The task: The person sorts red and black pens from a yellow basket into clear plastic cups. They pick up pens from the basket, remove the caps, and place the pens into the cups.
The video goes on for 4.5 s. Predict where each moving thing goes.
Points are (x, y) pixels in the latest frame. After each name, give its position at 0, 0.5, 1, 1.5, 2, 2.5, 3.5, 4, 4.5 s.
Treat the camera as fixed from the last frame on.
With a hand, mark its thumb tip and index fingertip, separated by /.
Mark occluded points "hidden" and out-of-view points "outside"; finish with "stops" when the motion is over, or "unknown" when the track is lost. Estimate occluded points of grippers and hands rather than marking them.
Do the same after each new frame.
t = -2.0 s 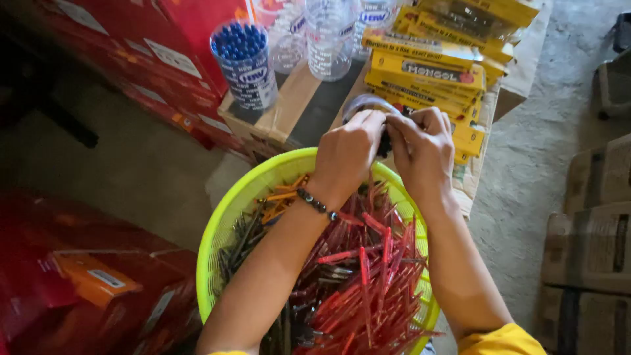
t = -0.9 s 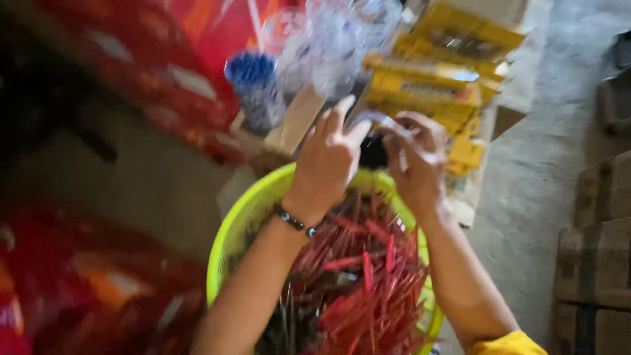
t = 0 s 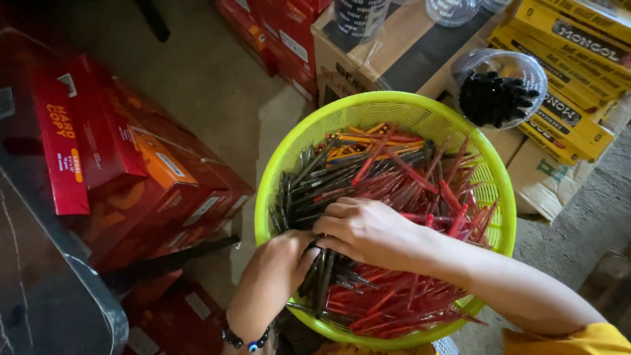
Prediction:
black pen: (317, 240) (342, 211) (375, 159) (489, 73) (489, 76) (482, 77) hidden hidden hidden
black pen: hidden hidden hidden hidden hidden hidden hidden (326, 215) (348, 197)
left hand: (314, 249)/(311, 242) (325, 234)/(322, 218) (355, 175)/(348, 156) (487, 81)/(496, 53) (477, 80)/(479, 61) (469, 83)/(475, 67) (390, 163)/(395, 141) (314, 225)/(315, 214) (320, 214)/(317, 199)
right hand: (323, 246)/(323, 234) (366, 201)/(363, 191) (421, 155)/(419, 139) (500, 83)/(503, 70) (496, 83)/(501, 70) (491, 85)/(495, 69) (412, 161)/(407, 141) (351, 224)/(346, 216) (385, 194)/(384, 180)

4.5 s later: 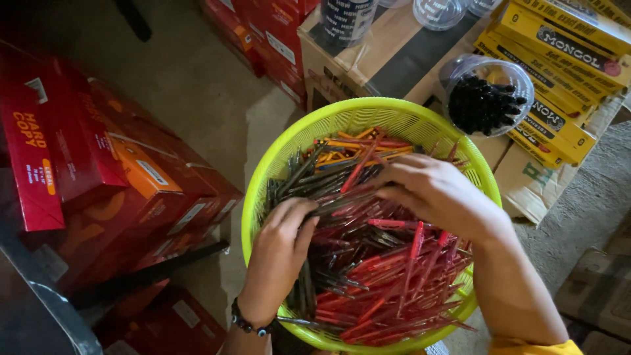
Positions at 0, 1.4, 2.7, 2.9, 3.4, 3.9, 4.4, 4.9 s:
black pen: (343, 201) (517, 82) (512, 91) (510, 91) hidden hidden hidden hidden
black pen: hidden hidden hidden hidden hidden (329, 204) (347, 195) (347, 195)
left hand: (314, 219)/(311, 203) (507, 90)/(510, 69) (503, 98)/(508, 81) (501, 99)/(506, 81) (449, 156)/(449, 115) (314, 214)/(313, 200) stops
right hand: (380, 198)/(379, 184) (524, 94)/(534, 72) (519, 100)/(531, 87) (518, 101)/(528, 92) (526, 120)/(530, 109) (353, 241)/(342, 227) (391, 191)/(380, 177) (388, 195)/(376, 174)

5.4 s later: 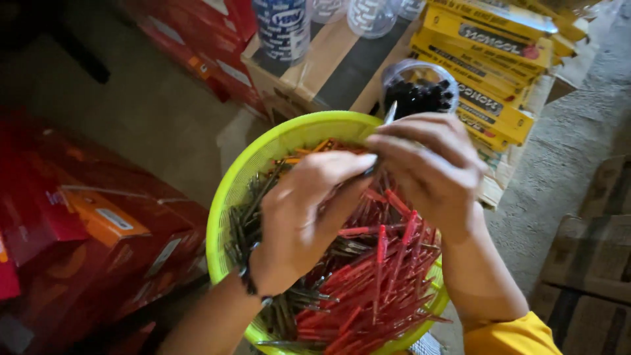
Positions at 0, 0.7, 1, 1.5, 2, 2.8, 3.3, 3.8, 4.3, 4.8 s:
black pen: (383, 133) (447, 91) (442, 87) (443, 88) (440, 93) hidden hidden hidden hidden hidden
black pen: hidden hidden hidden hidden hidden hidden (297, 285) (344, 245) (419, 123) (437, 75)
left hand: (361, 183)/(365, 157) (444, 97)/(452, 75) (438, 93)/(443, 78) (439, 92)/(444, 82) (428, 95)/(438, 88) (297, 234)/(294, 198) (284, 299)/(281, 283) (305, 262)/(305, 244) (402, 141)/(401, 116) (444, 75)/(438, 62)
right hand: (384, 155)/(377, 135) (453, 98)/(460, 90) (448, 94)/(451, 85) (453, 94)/(455, 82) (453, 99)/(450, 85) (353, 199)/(346, 189) (334, 300)/(314, 278) (387, 244)/(375, 229) (445, 132)/(442, 113) (446, 91)/(450, 71)

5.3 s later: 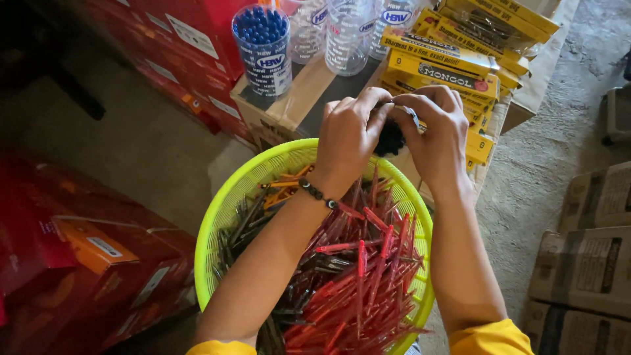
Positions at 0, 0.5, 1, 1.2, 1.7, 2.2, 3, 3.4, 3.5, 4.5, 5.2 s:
black pen: hidden hidden hidden hidden hidden (243, 295) (278, 237) (369, 134) (384, 112) (405, 89) (402, 99)
left hand: (390, 106)/(387, 97) (388, 111)/(386, 98) (386, 112)/(385, 99) (382, 122)/(382, 102) (247, 295)/(243, 272) (238, 333)/(232, 303) (249, 256)/(235, 237) (340, 151)/(331, 138) (368, 127)/(357, 114) (404, 92)/(400, 75) (398, 99)/(398, 89)
right hand: (395, 112)/(397, 99) (395, 119)/(395, 102) (396, 115)/(393, 99) (408, 117)/(405, 102) (305, 281)/(282, 266) (265, 330)/(242, 319) (329, 228)/(323, 217) (397, 134)/(394, 120) (402, 120)/(403, 105) (411, 98)/(414, 83) (408, 103)/(410, 91)

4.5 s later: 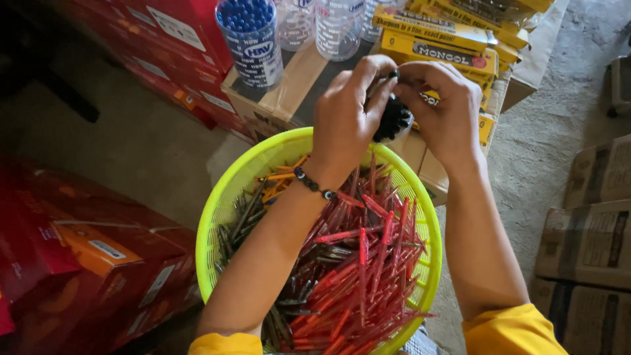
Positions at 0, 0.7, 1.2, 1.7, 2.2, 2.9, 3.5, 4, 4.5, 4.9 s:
black pen: (393, 79) (391, 90) (391, 95) hidden hidden hidden hidden hidden hidden hidden
black pen: hidden hidden hidden hidden hidden (270, 288) (280, 228) (260, 239) (288, 165) (281, 171)
left hand: (392, 82)/(387, 65) (387, 90)/(386, 79) (384, 90)/(386, 82) (388, 106)/(392, 91) (296, 206)/(295, 186) (261, 294)/(260, 280) (252, 265)/(250, 246) (230, 247)/(217, 237) (280, 166)/(262, 136) (275, 170)/(253, 141)
right hand: (400, 88)/(402, 72) (398, 94)/(399, 81) (399, 95)/(397, 83) (406, 85)/(405, 68) (318, 182)/(312, 166) (286, 291)/(287, 283) (317, 200)/(310, 195) (306, 248)/(295, 236) (311, 200)/(301, 179) (306, 206)/(298, 187)

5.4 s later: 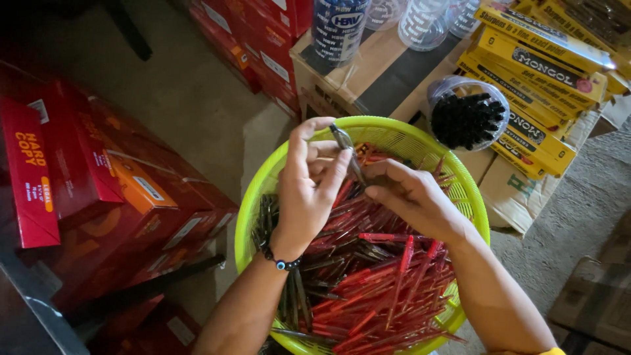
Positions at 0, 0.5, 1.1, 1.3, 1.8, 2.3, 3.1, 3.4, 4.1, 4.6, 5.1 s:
black pen: (349, 156) (378, 133) (499, 76) (497, 71) (489, 77) (481, 89) (474, 96) hidden hidden hidden hidden
left hand: (345, 154)/(329, 121) (370, 140)/(348, 112) (498, 87)/(497, 67) (496, 82)/(500, 56) (490, 83)/(489, 63) (480, 96)/(476, 78) (464, 100)/(468, 84) (464, 98)/(472, 83) (432, 143)/(448, 126) (273, 267)/(280, 239) (271, 263)/(274, 247)
right hand: (369, 194)/(365, 175) (405, 168)/(404, 152) (485, 101)/(489, 92) (485, 100)/(489, 87) (491, 93)/(494, 79) (490, 97)/(495, 78) (486, 103)/(482, 86) (486, 109)/(480, 89) (487, 122)/(486, 109) (328, 273)/(317, 259) (344, 264)/(322, 251)

